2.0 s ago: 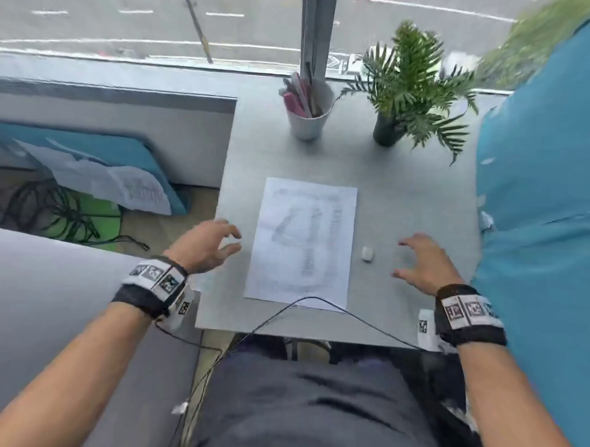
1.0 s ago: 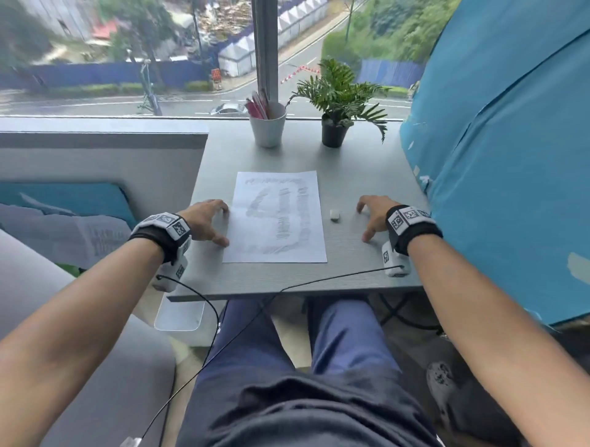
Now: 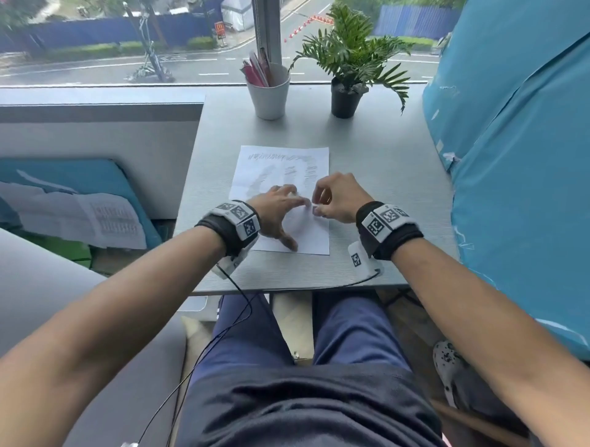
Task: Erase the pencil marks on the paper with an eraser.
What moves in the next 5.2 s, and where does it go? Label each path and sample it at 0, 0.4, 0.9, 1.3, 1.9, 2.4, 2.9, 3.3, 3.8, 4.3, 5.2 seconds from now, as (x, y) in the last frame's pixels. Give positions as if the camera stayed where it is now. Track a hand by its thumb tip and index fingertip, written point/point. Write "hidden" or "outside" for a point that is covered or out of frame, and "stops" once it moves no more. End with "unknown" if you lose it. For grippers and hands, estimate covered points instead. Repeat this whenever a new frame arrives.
right hand: (316, 213)/(317, 206) (317, 215)/(319, 213) (314, 222)/(316, 219) (315, 212)/(317, 209) (315, 223)/(317, 220) (316, 210)/(319, 206) (306, 234)/(310, 230) (312, 208)/(317, 204) (304, 226)/(306, 222) (302, 222)/(305, 220) (309, 213)/(312, 211)

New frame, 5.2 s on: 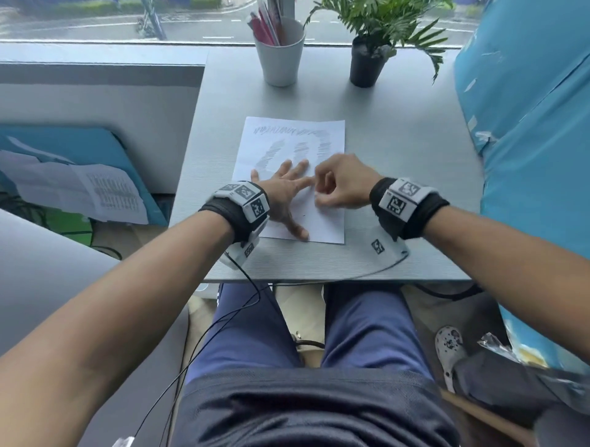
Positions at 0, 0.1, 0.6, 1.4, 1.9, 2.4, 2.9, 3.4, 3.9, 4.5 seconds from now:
white paper sheet with pencil marks: (291, 176) (291, 176) (291, 176) (274, 189) stops
right hand: (320, 199)/(324, 197) (312, 225)/(317, 220) (328, 184)/(331, 182) (316, 211)/(318, 210) (329, 186)/(333, 185) (317, 216)/(319, 213) (322, 205)/(322, 204) (329, 192)/(331, 189) (318, 223)/(321, 222) (323, 223)/(324, 222)

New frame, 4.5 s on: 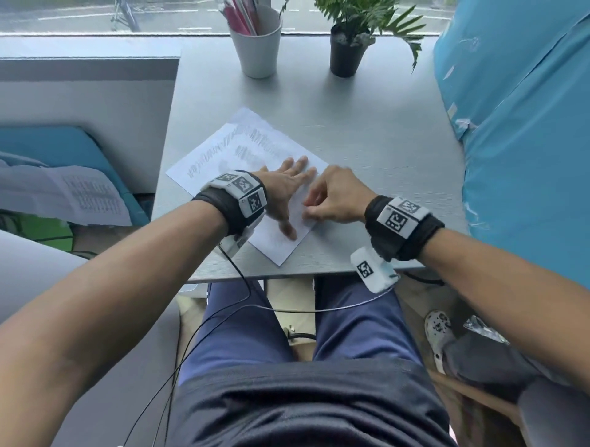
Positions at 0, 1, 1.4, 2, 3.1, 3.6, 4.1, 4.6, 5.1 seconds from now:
left hand: (293, 241)/(311, 165) (288, 250)/(314, 169) (287, 252)/(312, 171) (289, 250)/(313, 169) (291, 260)/(307, 171) stops
right hand: (310, 214)/(311, 213) (319, 180)/(322, 179) (313, 204)/(314, 202) (306, 217)/(307, 217) (310, 208)/(311, 208) (305, 225)/(305, 225) (305, 213)/(306, 211) (307, 197)/(310, 195) (293, 230)/(297, 227)

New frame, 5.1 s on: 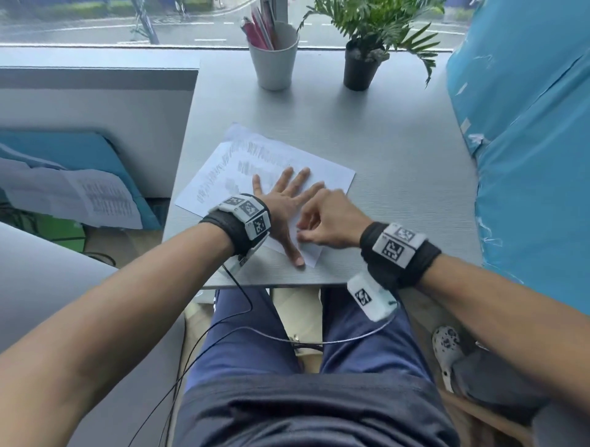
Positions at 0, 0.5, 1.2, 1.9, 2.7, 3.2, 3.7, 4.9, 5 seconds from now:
white paper sheet with pencil marks: (267, 189) (267, 189) (267, 189) (267, 189) (267, 189) (267, 189) (267, 189) (262, 177) (262, 174)
left hand: (303, 270)/(319, 181) (303, 270)/(318, 180) (304, 271)/(320, 181) (304, 271)/(320, 179) (303, 271)/(320, 180) (304, 270)/(321, 179) (303, 269)/(321, 180) (299, 238)/(311, 176) (300, 237)/(312, 177)
right hand: (304, 240)/(308, 237) (316, 203)/(319, 202) (306, 235)/(309, 234) (312, 233)/(315, 232) (306, 242)/(310, 240) (315, 223)/(318, 222) (321, 219)/(322, 215) (304, 211)/(310, 216) (306, 195)/(310, 199)

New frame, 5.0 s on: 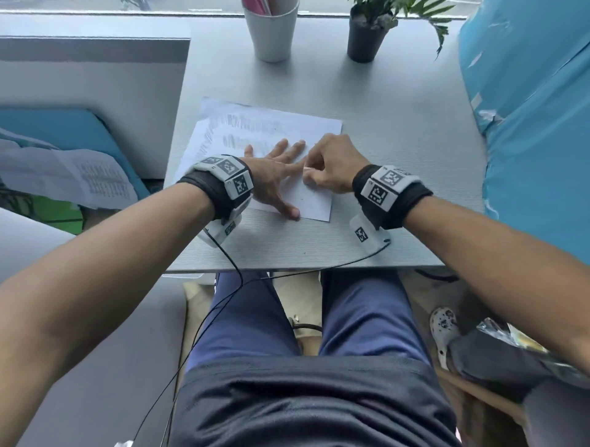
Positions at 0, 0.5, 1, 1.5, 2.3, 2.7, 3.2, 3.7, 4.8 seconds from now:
white paper sheet with pencil marks: (261, 157) (261, 157) (261, 157) (261, 157) (261, 157) (261, 157) (267, 132) (288, 135) (288, 134)
small white eraser: hidden (310, 180) (306, 206) (308, 190) (335, 140) (335, 140) (326, 144) (316, 148) (299, 161)
left hand: (300, 221)/(312, 158) (298, 222)/(311, 157) (296, 224)/(312, 158) (296, 226)/(312, 161) (309, 259)/(323, 205) (323, 210)/(316, 161) (297, 164)/(292, 140) (306, 190)/(309, 136) (305, 192)/(309, 136)
right hand: (306, 177)/(310, 181) (310, 186)/(311, 184) (307, 210)/(305, 208) (308, 193)/(309, 191) (323, 153)/(326, 149) (324, 152)/(328, 147) (333, 155)/(337, 153) (313, 153)/(318, 150) (301, 163)/(305, 165)

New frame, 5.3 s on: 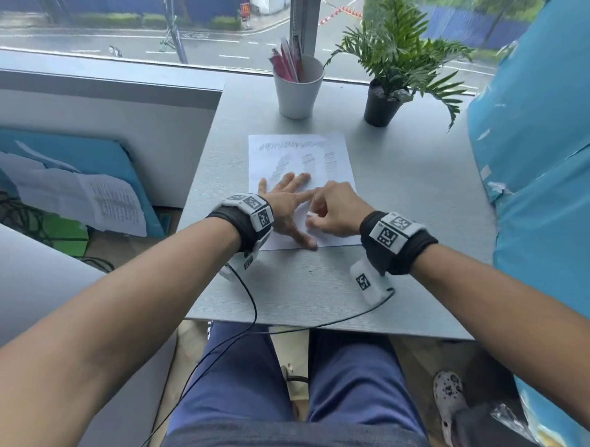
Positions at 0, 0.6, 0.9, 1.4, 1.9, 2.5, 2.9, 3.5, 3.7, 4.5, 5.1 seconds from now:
white paper sheet with pencil marks: (303, 187) (303, 187) (303, 187) (303, 187) (303, 187) (303, 187) (303, 187) (303, 187) (305, 188) (319, 199) (321, 198)
small white eraser: (309, 216) hidden hidden hidden hidden hidden (305, 198) hidden hidden (326, 198) hidden
left hand: (316, 250)/(321, 186) (317, 249)/(319, 181) (317, 249)/(320, 180) (317, 248)/(319, 180) (317, 248)/(318, 177) (315, 248)/(314, 174) (315, 249)/(309, 173) (316, 248)/(306, 171) (306, 250)/(307, 173) (308, 245)/(316, 179) (307, 252)/(321, 183)
right hand: (310, 219)/(316, 221) (316, 204)/(323, 210) (317, 197)/(325, 201) (314, 202)/(321, 205) (312, 205)/(319, 209) (318, 184)/(323, 186) (309, 197)/(315, 200) (315, 191)/(324, 194) (333, 178)/(341, 179) (322, 200)/(326, 204) (322, 201)/(327, 208)

